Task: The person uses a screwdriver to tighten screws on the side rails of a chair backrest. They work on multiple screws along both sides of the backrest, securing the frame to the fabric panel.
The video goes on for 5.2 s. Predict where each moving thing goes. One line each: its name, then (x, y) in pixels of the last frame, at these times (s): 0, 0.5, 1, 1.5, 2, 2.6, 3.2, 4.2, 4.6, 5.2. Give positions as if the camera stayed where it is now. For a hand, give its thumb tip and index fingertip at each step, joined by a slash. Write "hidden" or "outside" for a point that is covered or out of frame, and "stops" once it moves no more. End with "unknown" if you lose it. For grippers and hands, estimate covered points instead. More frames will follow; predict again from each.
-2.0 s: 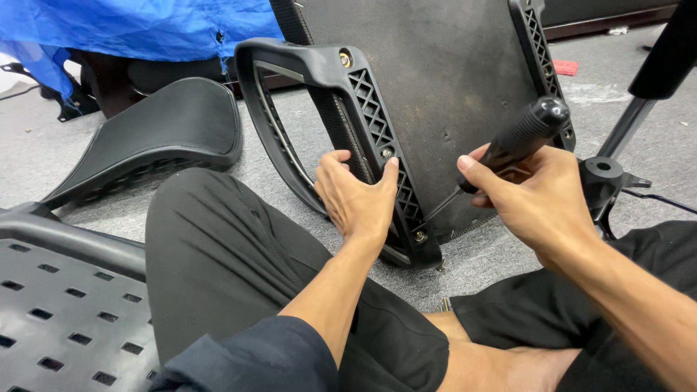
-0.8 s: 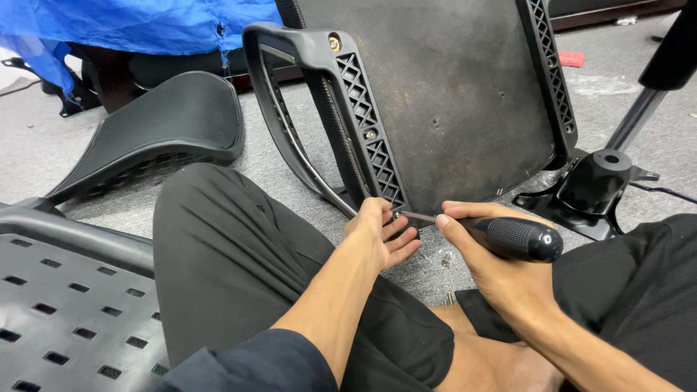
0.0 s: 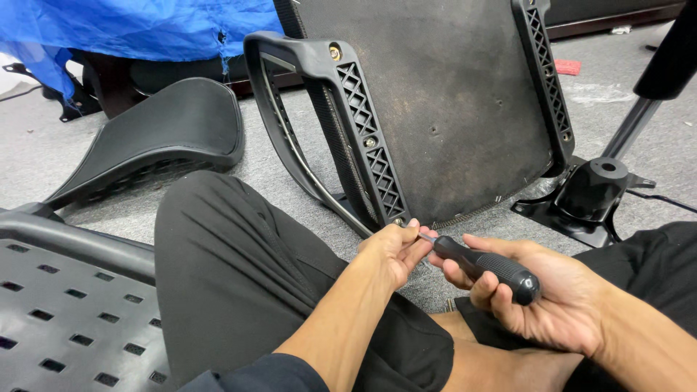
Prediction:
black-handled screwdriver: (470, 261) (469, 249) (473, 234) (456, 230) (456, 223) (460, 218) (461, 220) (444, 228) (453, 226) (466, 233)
left hand: (415, 226)/(418, 225) (413, 219)/(417, 223) (406, 215)/(410, 218) (398, 212)/(406, 217) (395, 211)/(404, 215) (393, 205)/(402, 208) (392, 205)/(402, 205) (360, 157)/(339, 164) (359, 164)/(352, 172) (379, 183)/(371, 214)
right hand: (476, 235)/(449, 265) (451, 225)/(455, 246) (451, 211)/(470, 226) (439, 212)/(452, 225) (433, 206)/(439, 223) (427, 208)/(450, 219) (413, 215)/(419, 229) (419, 209)/(406, 230) (425, 209)/(412, 229) (438, 210)/(426, 232)

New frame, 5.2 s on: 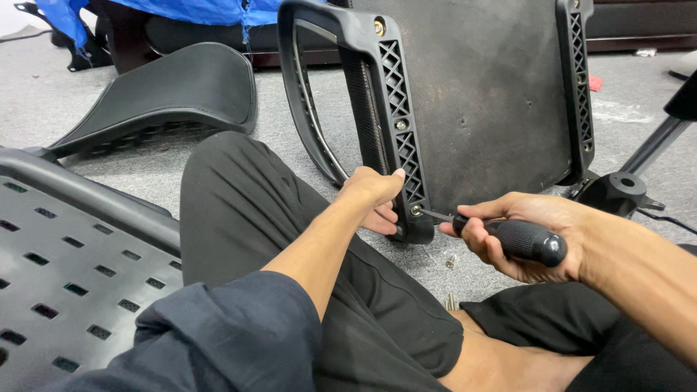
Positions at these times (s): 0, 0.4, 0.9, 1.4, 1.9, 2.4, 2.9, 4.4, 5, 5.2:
black-handled screwdriver: (492, 232) (499, 225) (506, 242) (496, 229) (505, 244) (490, 238) (505, 234) (439, 206) (432, 217) (430, 219)
left hand: (402, 173)/(388, 204) (454, 194)/(447, 226) (445, 206)/(458, 228) (445, 205)/(455, 216) (455, 217)/(473, 227) (468, 213)/(475, 222) (463, 208)/(472, 211) (410, 179)/(421, 191) (396, 190)/(411, 208) (401, 191)/(416, 210)
right hand: (465, 206)/(450, 227) (461, 207)/(476, 223) (459, 236)/(481, 249) (489, 212)/(474, 239) (483, 224)/(483, 252) (475, 248)/(500, 259) (495, 208)/(482, 240) (428, 187)/(423, 211) (424, 195)/(421, 217) (423, 201)/(417, 223)

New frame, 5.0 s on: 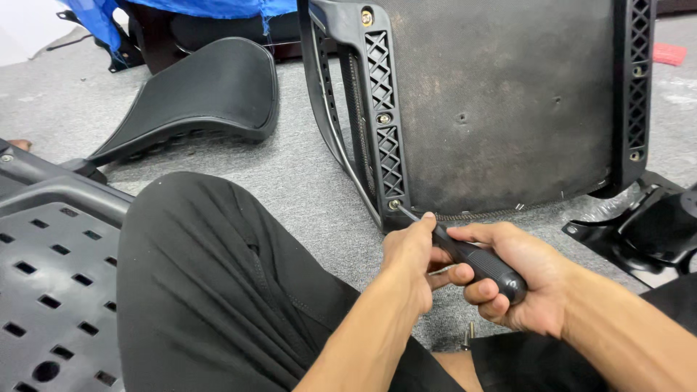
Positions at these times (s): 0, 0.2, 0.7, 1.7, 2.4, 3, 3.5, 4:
black-handled screwdriver: (463, 253) (461, 255) (458, 264) (461, 270) (451, 272) (452, 272) (454, 264) (454, 280)
left hand: (424, 215)/(440, 236) (428, 219)/(445, 241) (429, 221)/(443, 244) (433, 225)/(445, 250) (430, 220)/(445, 248) (433, 230)/(445, 244) (430, 225)/(443, 252) (438, 233)/(448, 258)
right hand: (454, 229)/(448, 256) (453, 234)/(444, 260) (454, 239)/(445, 265) (453, 245)/(446, 269) (437, 247)/(437, 280) (456, 251)/(428, 282) (450, 241)/(435, 274) (445, 259)/(442, 295)

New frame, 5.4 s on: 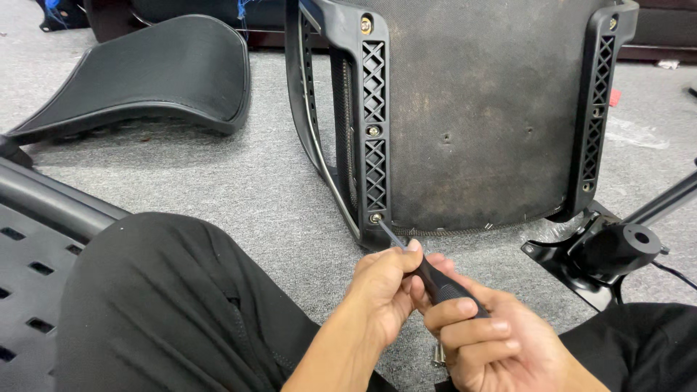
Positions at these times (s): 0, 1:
right hand: (449, 267)/(429, 297) (446, 257)/(416, 284)

